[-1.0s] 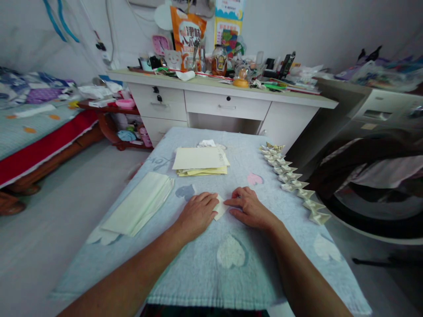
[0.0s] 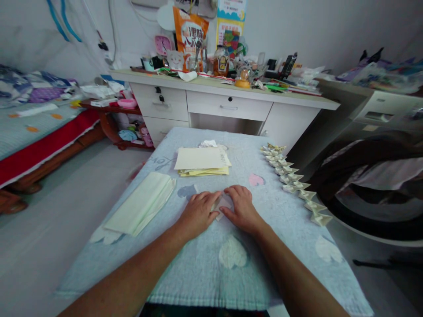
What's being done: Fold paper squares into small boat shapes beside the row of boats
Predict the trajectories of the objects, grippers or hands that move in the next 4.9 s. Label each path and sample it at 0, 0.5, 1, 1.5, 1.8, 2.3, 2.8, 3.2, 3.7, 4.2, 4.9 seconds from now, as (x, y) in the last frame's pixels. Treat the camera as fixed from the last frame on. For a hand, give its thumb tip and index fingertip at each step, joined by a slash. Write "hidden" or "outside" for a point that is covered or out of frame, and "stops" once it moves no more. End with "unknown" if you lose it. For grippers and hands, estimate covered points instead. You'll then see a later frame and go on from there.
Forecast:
left hand: (217, 212)/(222, 194) (215, 203)/(217, 191) (210, 197)/(205, 198) (213, 200)/(218, 189) (204, 193)/(211, 190) (210, 203)/(212, 203) (210, 206)/(219, 197) (209, 206)/(215, 199) (212, 213)/(216, 209) (214, 212)/(215, 212) (212, 207)/(211, 211)
right hand: (222, 207)/(223, 192) (216, 207)/(223, 181) unknown

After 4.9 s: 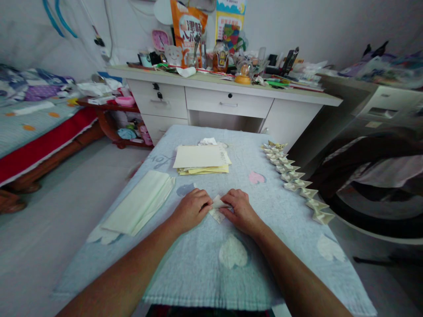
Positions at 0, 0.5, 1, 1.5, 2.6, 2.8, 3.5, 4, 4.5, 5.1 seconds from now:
left hand: (212, 207)/(211, 210) (211, 207)/(209, 210) (211, 206)/(210, 207) (211, 204)/(209, 207) (209, 201)/(209, 208) (209, 203)/(212, 199) (214, 203)/(221, 199) stops
right hand: (221, 210)/(221, 206) (220, 207)/(222, 209) (220, 203)/(224, 206) (220, 202)/(225, 205) (222, 200)/(227, 202) (222, 200)/(227, 202) (229, 201)/(230, 205) (232, 204)/(234, 206) (222, 199)/(225, 185) (218, 200)/(226, 181)

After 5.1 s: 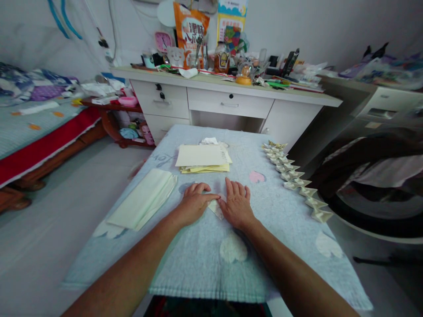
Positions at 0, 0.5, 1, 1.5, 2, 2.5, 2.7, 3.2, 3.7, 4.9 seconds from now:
small cream folded paper: (217, 207) (220, 206) (221, 206) (220, 206) (218, 192) (221, 195) (219, 197) (219, 202) (219, 201) (219, 199)
left hand: (208, 200)/(220, 197) (208, 201)/(220, 198) (207, 202)/(221, 198) (210, 200)/(215, 191) (214, 194)/(211, 193) (218, 201)/(215, 192) (216, 202)/(217, 191) (210, 207)/(213, 208) (217, 207)/(218, 210) (212, 200)/(209, 203)
right hand: (219, 198)/(227, 179) (228, 201)/(235, 177) (242, 199)/(238, 182) (224, 204)/(228, 200) (225, 199)/(230, 184) (226, 199)/(226, 200) (227, 200)/(223, 198) (226, 209)/(221, 208) (227, 207)/(224, 207) (225, 199)/(228, 204)

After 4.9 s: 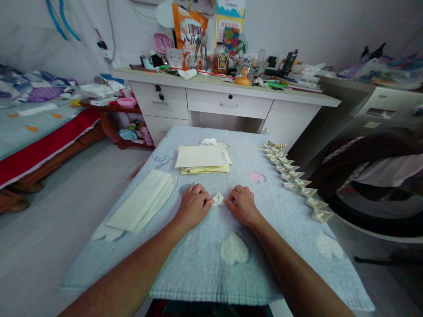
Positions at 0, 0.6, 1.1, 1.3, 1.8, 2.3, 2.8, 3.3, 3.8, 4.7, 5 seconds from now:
left hand: (211, 201)/(209, 205) (212, 202)/(207, 205) (213, 203)/(222, 202) (214, 203)/(222, 201) (215, 202)/(222, 200) (211, 201)/(221, 200) (206, 202)/(219, 199) (213, 201)/(222, 196) stops
right hand: (225, 200)/(228, 205) (225, 199)/(229, 203) (224, 199)/(229, 204) (224, 198)/(229, 203) (220, 199)/(228, 198) (218, 199)/(226, 192) (217, 200)/(226, 189) (217, 201)/(226, 188) (228, 200)/(233, 181) (219, 201)/(225, 179) (219, 202)/(225, 179)

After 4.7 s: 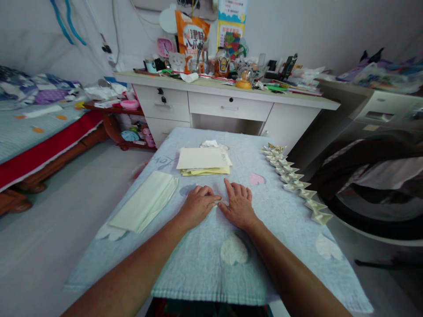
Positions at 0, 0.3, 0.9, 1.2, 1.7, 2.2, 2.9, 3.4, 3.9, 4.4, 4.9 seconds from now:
left hand: (215, 203)/(223, 198) (215, 204)/(222, 197) (214, 205)/(221, 197) (214, 205)/(221, 196) (213, 205)/(221, 196) (214, 205)/(222, 196) (213, 205)/(222, 195) (206, 206)/(220, 196) (220, 205)/(223, 198) stops
right hand: (219, 202)/(226, 180) (219, 203)/(226, 180) (220, 203)/(226, 179) (220, 203)/(229, 179) (225, 202)/(232, 180) (231, 202)/(235, 181) (223, 201)/(231, 180) (222, 201)/(230, 180) (222, 201)/(229, 180) (223, 200)/(229, 180) (230, 202)/(233, 181)

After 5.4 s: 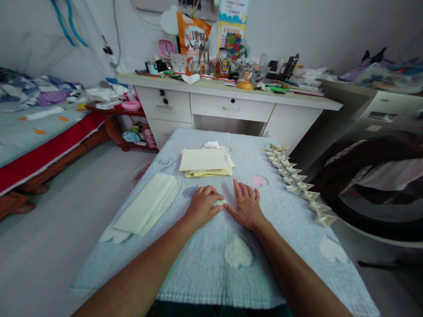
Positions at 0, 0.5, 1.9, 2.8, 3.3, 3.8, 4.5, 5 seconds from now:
left hand: (222, 207)/(225, 199) (209, 208)/(224, 198) (222, 211)/(227, 203) (222, 206)/(224, 193) (223, 205)/(223, 192) (225, 206)/(224, 193) (222, 202)/(222, 188) (223, 204)/(223, 188)
right hand: (225, 203)/(235, 181) (226, 204)/(233, 181) (231, 208)/(227, 202) (226, 204)/(230, 199) (226, 201)/(232, 207) (228, 203)/(228, 202) (232, 203)/(224, 196) (224, 206)/(227, 201)

